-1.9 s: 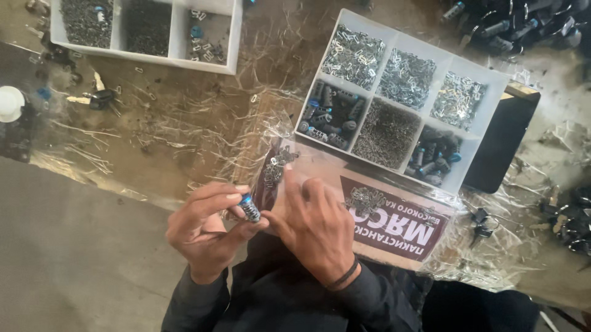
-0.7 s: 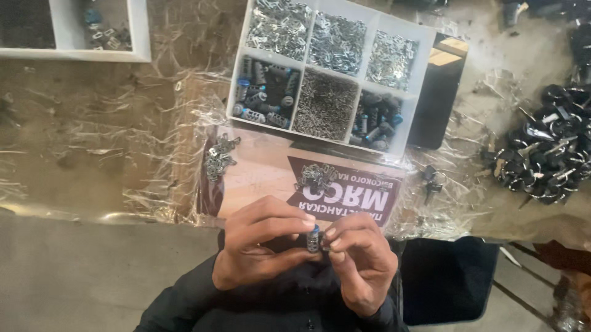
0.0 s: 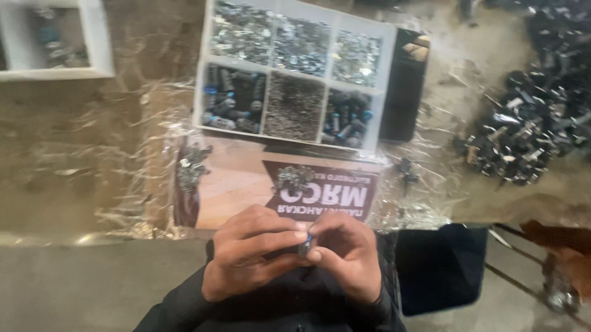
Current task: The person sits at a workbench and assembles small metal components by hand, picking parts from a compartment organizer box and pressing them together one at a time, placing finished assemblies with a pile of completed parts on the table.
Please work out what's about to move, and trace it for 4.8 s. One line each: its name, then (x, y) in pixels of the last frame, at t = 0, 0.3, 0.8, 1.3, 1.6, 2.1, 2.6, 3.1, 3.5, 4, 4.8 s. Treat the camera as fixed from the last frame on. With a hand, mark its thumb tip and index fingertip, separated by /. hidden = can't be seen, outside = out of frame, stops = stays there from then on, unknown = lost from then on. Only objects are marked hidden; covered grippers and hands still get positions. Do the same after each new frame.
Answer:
grey lock cylinder with blue cap: (306, 243) (307, 237) (324, 236) (328, 244) (325, 246) (292, 226) (297, 229) (324, 244) (329, 251) (330, 250) (327, 236)
left hand: (306, 259)/(299, 234) (309, 252)/(303, 223) (324, 251)/(321, 222) (325, 259)/(325, 230) (322, 260)/(321, 230) (298, 241)/(286, 212) (302, 244)/(291, 212) (325, 258)/(319, 229) (328, 266)/(326, 236) (325, 260)/(328, 238) (329, 251)/(327, 221)
right hand: (311, 251)/(314, 232) (336, 214)/(366, 191) (341, 242)/(342, 236) (342, 257)/(351, 251) (333, 249)/(341, 248) (355, 203)/(360, 199) (338, 226)/(361, 198) (357, 256)/(357, 248) (335, 256)/(348, 255) (339, 248)/(341, 233) (336, 241)/(339, 231)

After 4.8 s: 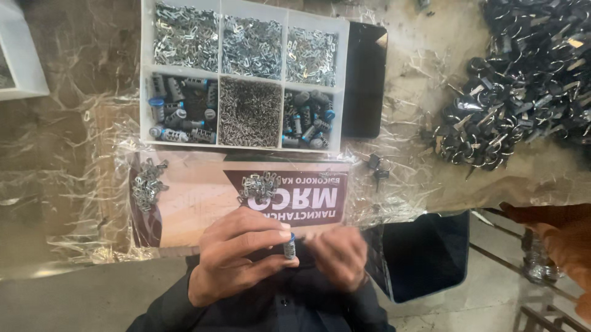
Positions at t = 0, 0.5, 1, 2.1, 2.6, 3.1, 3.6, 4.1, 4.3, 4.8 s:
grey lock cylinder with blue cap: (289, 246) (295, 257) (295, 252) (298, 231) (300, 240) (283, 231) (271, 237) hidden hidden hidden
black-headed keys on a ring: (377, 169) (377, 169) (377, 169) (386, 179) (343, 230) (308, 223) (297, 231) hidden hidden hidden
left hand: (294, 261)/(286, 232) (297, 274)/(290, 243) (296, 264)/(289, 237) (290, 236)/(296, 222) (297, 247)/(300, 230) (279, 243)/(268, 226) (259, 244)/(257, 231) (205, 227)/(188, 216) (208, 216)/(196, 206) (232, 205)/(225, 192)
right hand: (309, 245)/(309, 236) (308, 266)/(318, 264) (315, 256)/(332, 237) (375, 174)/(383, 164) (334, 237)/(337, 218) (299, 236)/(295, 215) (287, 238)/(282, 225) (405, 76)/(428, 19) (425, 99)/(468, 69) (475, 54)/(496, 50)

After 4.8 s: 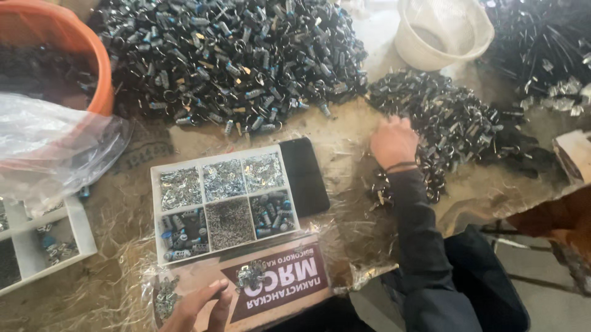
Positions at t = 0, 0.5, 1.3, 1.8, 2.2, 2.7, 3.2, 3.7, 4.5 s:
black-headed keys on a ring: hidden (353, 177) (316, 269) (306, 270) (363, 237) (347, 209) stops
grey lock cylinder with blue cap: hidden hidden hidden hidden hidden hidden (256, 259) (210, 244) (199, 231)
left hand: (226, 293)/(217, 282) (246, 292)/(237, 279) (299, 286)/(289, 255) (278, 283)/(272, 277) (237, 276)/(229, 268) (196, 237)/(197, 225) (249, 283)/(247, 266) (218, 254)/(203, 232) (206, 238)/(188, 219)
right hand: (369, 135)/(380, 129) (349, 175)/(353, 165) (321, 270)/(324, 261) (326, 261)/(308, 257) (356, 237)/(357, 230) (343, 209)/(349, 202) (258, 269)/(253, 253) (240, 235)/(236, 219) (213, 222)/(206, 213)

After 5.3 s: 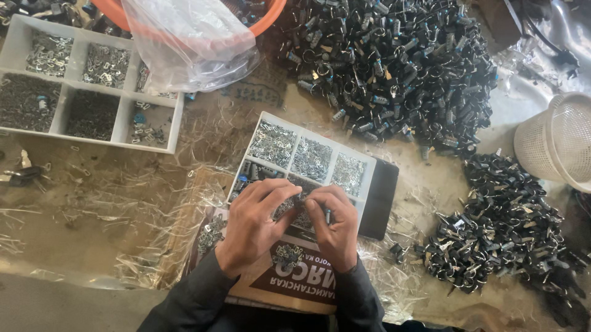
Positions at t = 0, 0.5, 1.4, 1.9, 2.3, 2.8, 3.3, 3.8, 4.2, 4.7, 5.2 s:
grey lock cylinder with blue cap: (298, 201) (302, 204) (301, 199) (300, 201) (302, 201) (297, 199) (296, 198) (296, 201) (301, 213) (293, 199) (292, 200)
left hand: (297, 211)/(298, 188) (296, 212)/(304, 192) (296, 208)/(298, 189) (294, 207)/(301, 188) (294, 207)/(303, 189) (296, 209)/(293, 187) (297, 208)/(292, 188) (294, 212)/(294, 190) (299, 219)/(300, 202) (291, 210)/(293, 186) (291, 211)/(289, 187)
right hand: (310, 202)/(309, 201) (305, 206)/(307, 201) (308, 200)/(310, 192) (305, 204)/(304, 196) (305, 205)/(304, 197) (310, 200)/(310, 193) (309, 205)/(312, 194) (307, 206)/(309, 198) (307, 214)/(312, 204) (305, 194)/(308, 186) (303, 202)/(301, 199)

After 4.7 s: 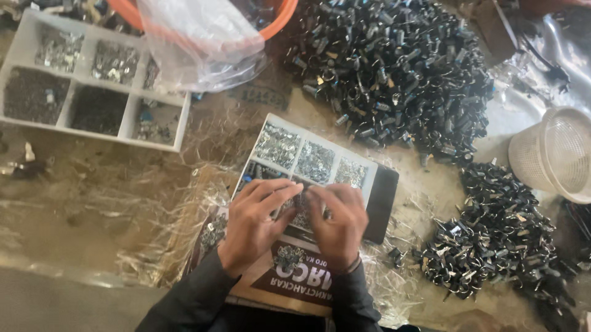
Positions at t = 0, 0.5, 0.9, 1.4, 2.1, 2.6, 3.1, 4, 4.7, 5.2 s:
right hand: (309, 196)/(313, 187) (307, 203)/(305, 200) (308, 202)/(307, 199) (304, 205)/(304, 199) (315, 200)/(312, 205) (308, 202)/(306, 198) (305, 205)/(306, 197) (311, 198)/(314, 192) (304, 205)/(305, 198) (316, 197)/(315, 203)

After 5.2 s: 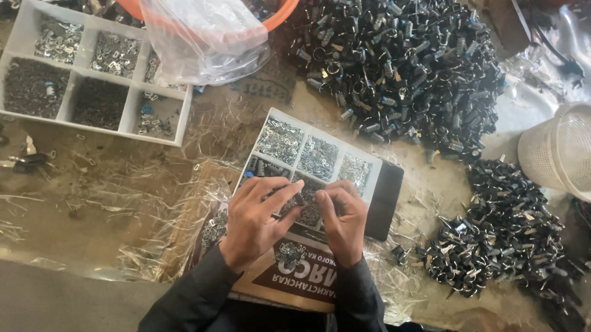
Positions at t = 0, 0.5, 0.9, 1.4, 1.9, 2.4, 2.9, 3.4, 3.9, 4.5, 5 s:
grey lock cylinder with blue cap: (300, 196) (313, 213) (320, 224) (294, 317) (195, 284) (292, 313) (306, 321) (314, 317) (314, 303) (320, 309) (312, 310)
left hand: (299, 208)/(300, 183) (311, 223)/(318, 200) (320, 237)/(324, 212) (287, 317)/(284, 306) (206, 292)/(188, 270) (290, 323)/(292, 299) (304, 331)/(306, 307) (310, 327)/(318, 306) (312, 318)/(315, 290) (318, 323)/(322, 296) (309, 324)/(314, 296)
right hand: (319, 194)/(318, 200) (316, 213)/(319, 197) (418, 273)/(425, 262) (295, 314)/(295, 303) (212, 294)/(232, 249) (308, 313)/(317, 312) (308, 318)/(318, 318) (313, 319)/(320, 305) (330, 293)/(352, 279) (323, 317)/(327, 315) (320, 315)/(330, 317)

